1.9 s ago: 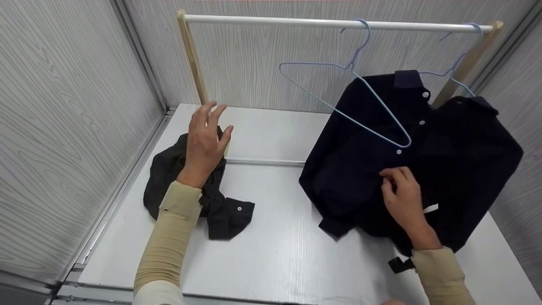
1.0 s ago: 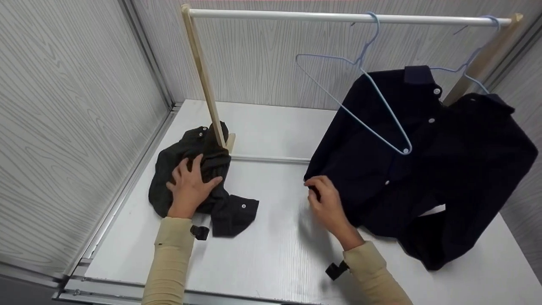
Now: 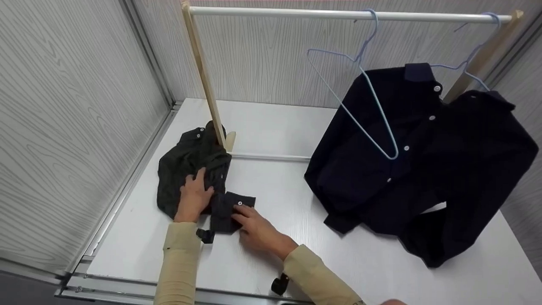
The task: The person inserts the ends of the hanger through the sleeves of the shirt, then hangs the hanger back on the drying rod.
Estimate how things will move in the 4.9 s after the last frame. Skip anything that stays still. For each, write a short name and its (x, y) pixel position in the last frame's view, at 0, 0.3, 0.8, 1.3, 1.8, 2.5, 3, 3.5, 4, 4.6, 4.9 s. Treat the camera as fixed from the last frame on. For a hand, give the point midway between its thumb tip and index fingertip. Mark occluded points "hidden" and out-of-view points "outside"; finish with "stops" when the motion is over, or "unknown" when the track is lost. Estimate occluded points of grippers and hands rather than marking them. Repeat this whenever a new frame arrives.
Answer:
dark gray shirt: (196, 172) (200, 176) (217, 183) (243, 182) (268, 181) (275, 190) stops
left hand: (204, 173) (204, 181) (228, 189) (256, 190) (280, 188) (272, 166) (256, 143) (261, 149) (256, 145) (263, 144) (269, 142)
right hand: (234, 217) (235, 217) (251, 218) (275, 220) (295, 215) (293, 188) (281, 195) (282, 195) (282, 196) (283, 194) (283, 173)

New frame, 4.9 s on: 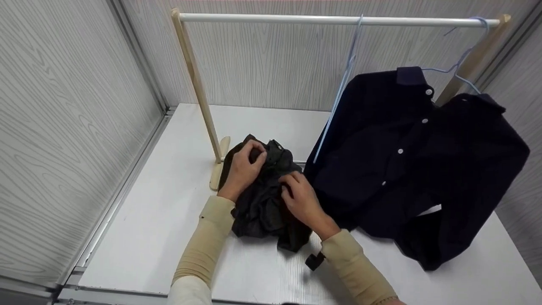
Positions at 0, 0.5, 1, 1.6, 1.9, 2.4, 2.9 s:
dark gray shirt: (266, 192) (268, 195) (269, 196) (271, 194) (271, 195) (271, 198) (268, 205)
left hand: (262, 147) (270, 154) (271, 162) (248, 151) (235, 156) (242, 174) (252, 190)
right hand: (277, 178) (277, 156) (283, 160) (301, 159) (298, 165) (302, 167) (285, 201)

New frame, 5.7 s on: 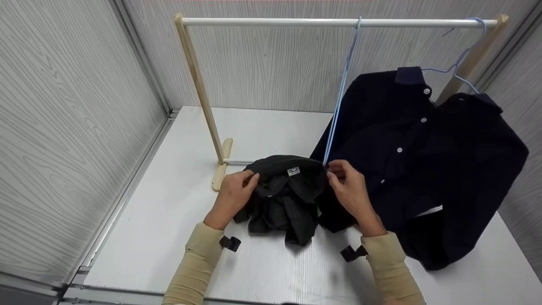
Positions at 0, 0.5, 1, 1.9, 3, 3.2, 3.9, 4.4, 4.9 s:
light blue wire hanger: (340, 97) (340, 97) (340, 97) (328, 89) (320, 87) (318, 92) (313, 118) (328, 149) (337, 161)
right hand: (325, 164) (339, 133) (327, 120) (327, 124) (337, 138) (342, 142) (355, 150) (378, 154) (396, 160)

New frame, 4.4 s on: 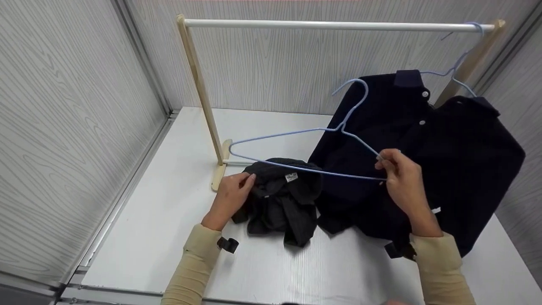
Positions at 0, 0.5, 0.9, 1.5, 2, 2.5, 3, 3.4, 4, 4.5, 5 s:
dark gray shirt: (280, 199) (279, 199) (279, 198) (279, 198) (278, 198) (276, 199) (275, 200) (271, 201) stops
light blue wire hanger: (327, 150) (336, 163) (333, 166) (323, 169) (319, 170) (306, 171) (292, 169) (281, 170) (273, 170) (269, 167) (267, 166)
left hand: (249, 177) (249, 170) (252, 161) (260, 160) (259, 157) (266, 158) (274, 156) (280, 156) (276, 153) (270, 150) (269, 149)
right hand: (377, 155) (394, 162) (394, 164) (381, 167) (376, 169) (361, 170) (347, 171) (334, 171) (337, 171) (335, 175) (305, 186)

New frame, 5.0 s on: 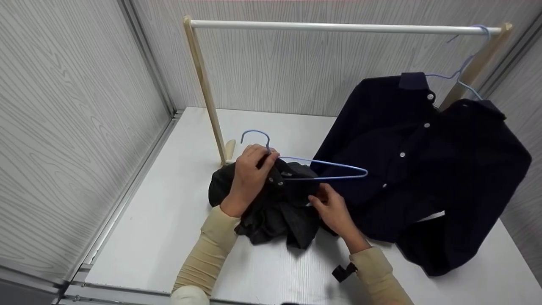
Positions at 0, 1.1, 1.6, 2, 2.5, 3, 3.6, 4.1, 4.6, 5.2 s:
dark gray shirt: (271, 203) (277, 198) (282, 195) (282, 195) (281, 195) (282, 195) (282, 195) (285, 194) (289, 195) (293, 196)
light blue wire hanger: (270, 167) (263, 163) (262, 161) (260, 160) (257, 160) (259, 160) (260, 161) (265, 163) (275, 161) (291, 161)
left hand: (273, 150) (266, 147) (263, 147) (260, 146) (255, 143) (258, 143) (258, 144) (260, 149) (272, 145) (284, 150)
right hand: (308, 187) (329, 171) (342, 160) (348, 154) (347, 153) (349, 152) (352, 150) (355, 146) (340, 148) (314, 151)

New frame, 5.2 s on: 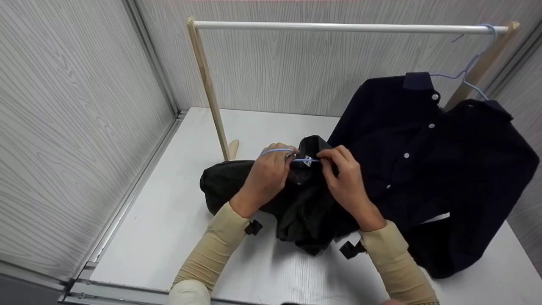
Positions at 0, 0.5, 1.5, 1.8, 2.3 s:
light blue wire hanger: (295, 161) (296, 161) (311, 158) (312, 157) (324, 150)
left hand: (288, 150) (292, 149) (281, 150) (277, 150) (262, 146)
right hand: (317, 152) (313, 153) (320, 151) (322, 150) (336, 141)

